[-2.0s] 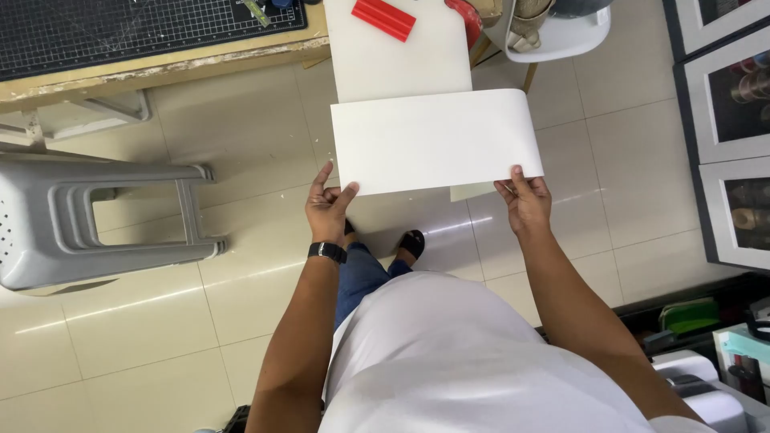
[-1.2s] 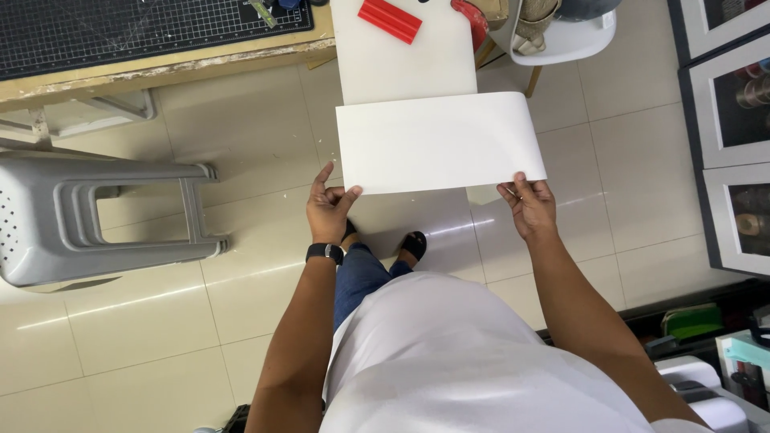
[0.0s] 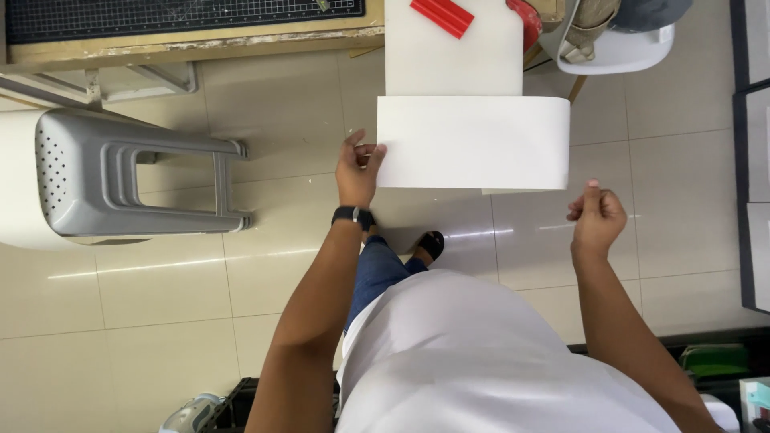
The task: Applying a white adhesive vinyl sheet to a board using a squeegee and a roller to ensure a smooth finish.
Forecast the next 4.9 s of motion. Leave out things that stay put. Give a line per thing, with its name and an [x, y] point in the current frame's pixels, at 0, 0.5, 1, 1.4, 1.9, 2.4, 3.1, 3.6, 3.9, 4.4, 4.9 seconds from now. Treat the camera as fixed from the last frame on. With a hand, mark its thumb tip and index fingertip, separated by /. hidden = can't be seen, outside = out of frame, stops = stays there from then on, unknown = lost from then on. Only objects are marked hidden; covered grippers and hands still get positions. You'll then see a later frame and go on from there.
white vinyl-covered board: [473, 142] [475, 143] [474, 145] [474, 144] [477, 139] [464, 128] stops
red squeegee: [442, 16] [442, 16] [442, 16] [442, 16] [442, 16] [435, 3] [407, 120] [397, 126] [389, 104] [387, 159] [387, 146]
left hand: [381, 146]/[362, 135] [381, 142]/[381, 139] [455, 165]/[460, 133] [431, 155]/[409, 118] [407, 148]/[378, 121] [391, 137]/[379, 124] [368, 121]/[365, 110] [377, 157]/[386, 139] [373, 160]/[386, 136] stops
right hand: [595, 181]/[582, 203] [515, 168]/[522, 153] [476, 169]/[472, 144] [522, 144]/[561, 118] [484, 103]/[502, 83] [433, 18]/outside [419, 131]/[405, 106] [406, 137]/[401, 122] [403, 114]/[391, 96] [400, 164]/[389, 155] [401, 151]/[389, 140]

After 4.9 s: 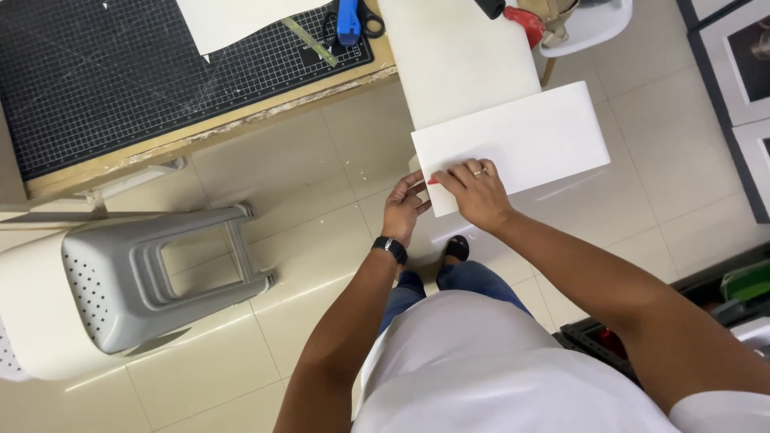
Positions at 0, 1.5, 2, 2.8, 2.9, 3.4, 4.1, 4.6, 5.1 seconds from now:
red squeegee: [436, 182] [429, 153] [425, 149] [436, 194] [435, 202] [427, 174] [430, 145] [437, 172] [471, 173]
left hand: [418, 201]/[423, 171] [430, 180]/[426, 174] [430, 181]/[424, 175] [428, 181]/[423, 173] [430, 180]/[424, 173] [431, 180]/[423, 175] [435, 178]/[422, 176] [420, 170]/[425, 175] [431, 173]/[422, 174]
right hand: [450, 182]/[434, 175] [444, 156]/[432, 148] [438, 153]/[424, 144] [447, 197]/[436, 191] [451, 204]/[439, 198] [443, 175]/[429, 168] [441, 167]/[436, 131] [451, 186]/[441, 161] [483, 193]/[471, 168]

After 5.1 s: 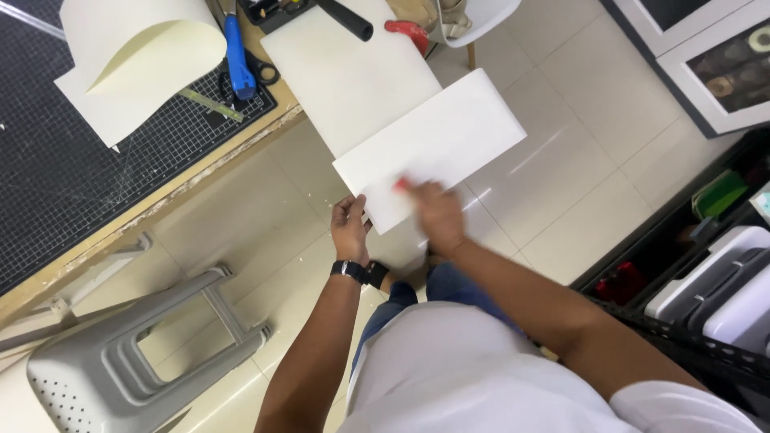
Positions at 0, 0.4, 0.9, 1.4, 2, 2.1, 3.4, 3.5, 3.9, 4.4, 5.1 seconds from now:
white vinyl-covered board: [431, 149] [430, 150] [430, 151] [430, 152] [431, 152] [432, 152] [431, 151] [432, 152] [434, 152] [426, 152] [399, 176]
red squeegee: [402, 185] [388, 205] [426, 172] [493, 142] [490, 142] [416, 189] [395, 201] [406, 191] [388, 204] [507, 142] [490, 139]
left hand: [363, 196]/[358, 199] [360, 199]/[356, 199] [359, 201]/[357, 202] [365, 199]/[338, 197] [420, 205]/[412, 180] [419, 206]/[410, 180] [405, 216]/[357, 180] [407, 216]/[358, 180] [404, 210]/[368, 178] [418, 227]/[398, 183] [473, 149]/[460, 109]
right hand: [419, 200]/[400, 180] [405, 222]/[389, 203] [443, 185]/[432, 170] [498, 154]/[512, 140] [491, 158]/[497, 138] [427, 205]/[416, 180] [407, 220]/[392, 199] [425, 206]/[411, 190] [409, 220]/[387, 198] [499, 146]/[504, 133] [499, 147]/[491, 130]

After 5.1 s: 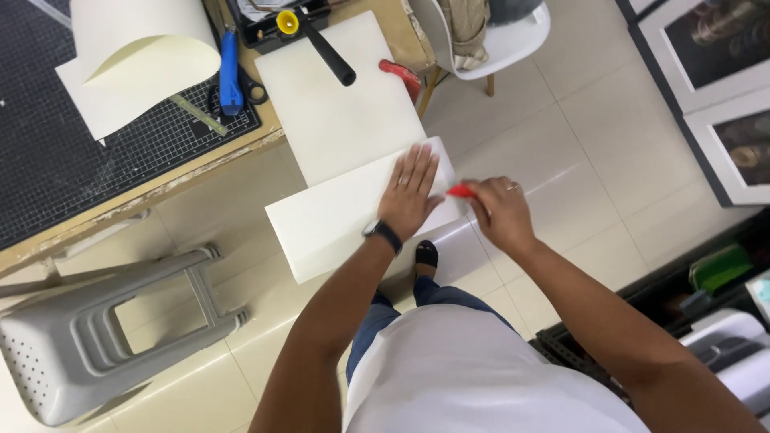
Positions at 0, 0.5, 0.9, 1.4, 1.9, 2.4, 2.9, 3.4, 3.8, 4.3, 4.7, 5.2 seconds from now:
red squeegee: [461, 191] [439, 205] [437, 210] [431, 184] [425, 155] [429, 161] [428, 149] [443, 187] [454, 203] [445, 188] [436, 157] [435, 157]
left hand: [445, 196]/[438, 155] [407, 232]/[405, 198] [408, 232]/[405, 198] [408, 231]/[406, 197] [408, 230]/[405, 196] [407, 231]/[405, 197] [403, 232]/[400, 199] stops
right hand: [469, 200]/[463, 183] [453, 206]/[443, 202] [453, 204]/[439, 203] [444, 187]/[432, 181] [438, 160]/[430, 154] [438, 168]/[430, 155] [440, 153]/[430, 141] [456, 192]/[447, 182] [466, 206]/[457, 198] [459, 189]/[445, 185] [451, 158]/[441, 151] [447, 159]/[442, 153]

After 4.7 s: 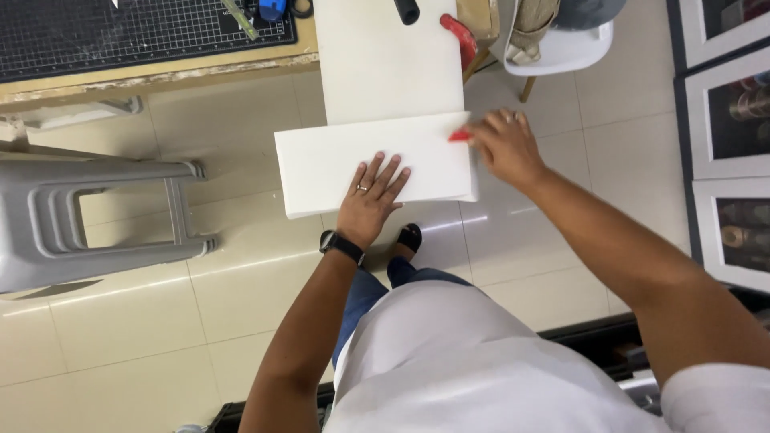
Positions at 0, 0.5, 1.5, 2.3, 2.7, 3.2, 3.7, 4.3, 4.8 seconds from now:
white vinyl-covered board: [377, 165] [377, 165] [377, 164] [374, 163] [377, 165] [374, 164] [416, 159] [416, 152] [420, 157]
red squeegee: [461, 136] [461, 136] [457, 134] [416, 128] [400, 132] [376, 126] [401, 133] [381, 134] [349, 156]
left hand: [404, 203]/[411, 170] [403, 203]/[412, 170] [404, 202]/[411, 169] [403, 202]/[412, 168] [405, 204]/[400, 174] [358, 208]/[333, 171] [384, 205]/[355, 166] [384, 206]/[332, 160] [385, 206]/[325, 162]
right hand: [475, 142]/[468, 131] [472, 141]/[470, 133] [467, 140]/[463, 129] [427, 136]/[421, 122] [415, 135]/[404, 124] [391, 132]/[378, 117] [413, 137]/[405, 124] [396, 141]/[388, 130] [364, 159]/[351, 151]

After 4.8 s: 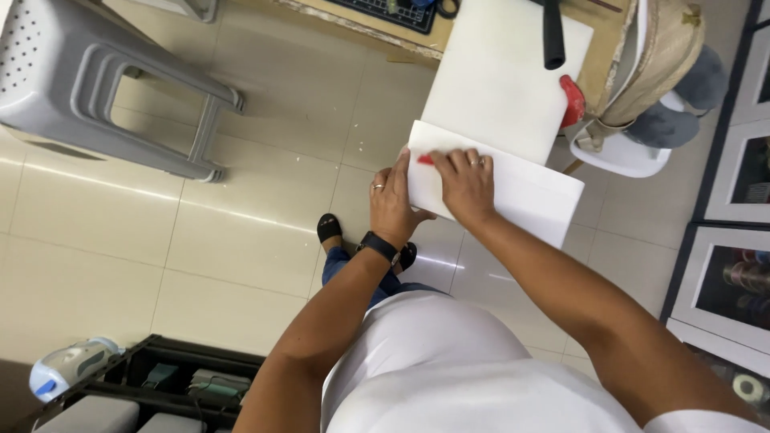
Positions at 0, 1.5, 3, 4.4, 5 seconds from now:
red squeegee: [427, 159] [435, 141] [546, 196] [410, 153] [403, 200]
left hand: [433, 219]/[405, 154] [427, 217]/[427, 169] [415, 214]/[405, 147] [376, 167]/[382, 138] [390, 169]/[387, 133]
right hand: [440, 168]/[432, 156] [448, 152]/[444, 137] [535, 212]/[563, 194] [422, 167]/[413, 147] [410, 215]/[403, 190]

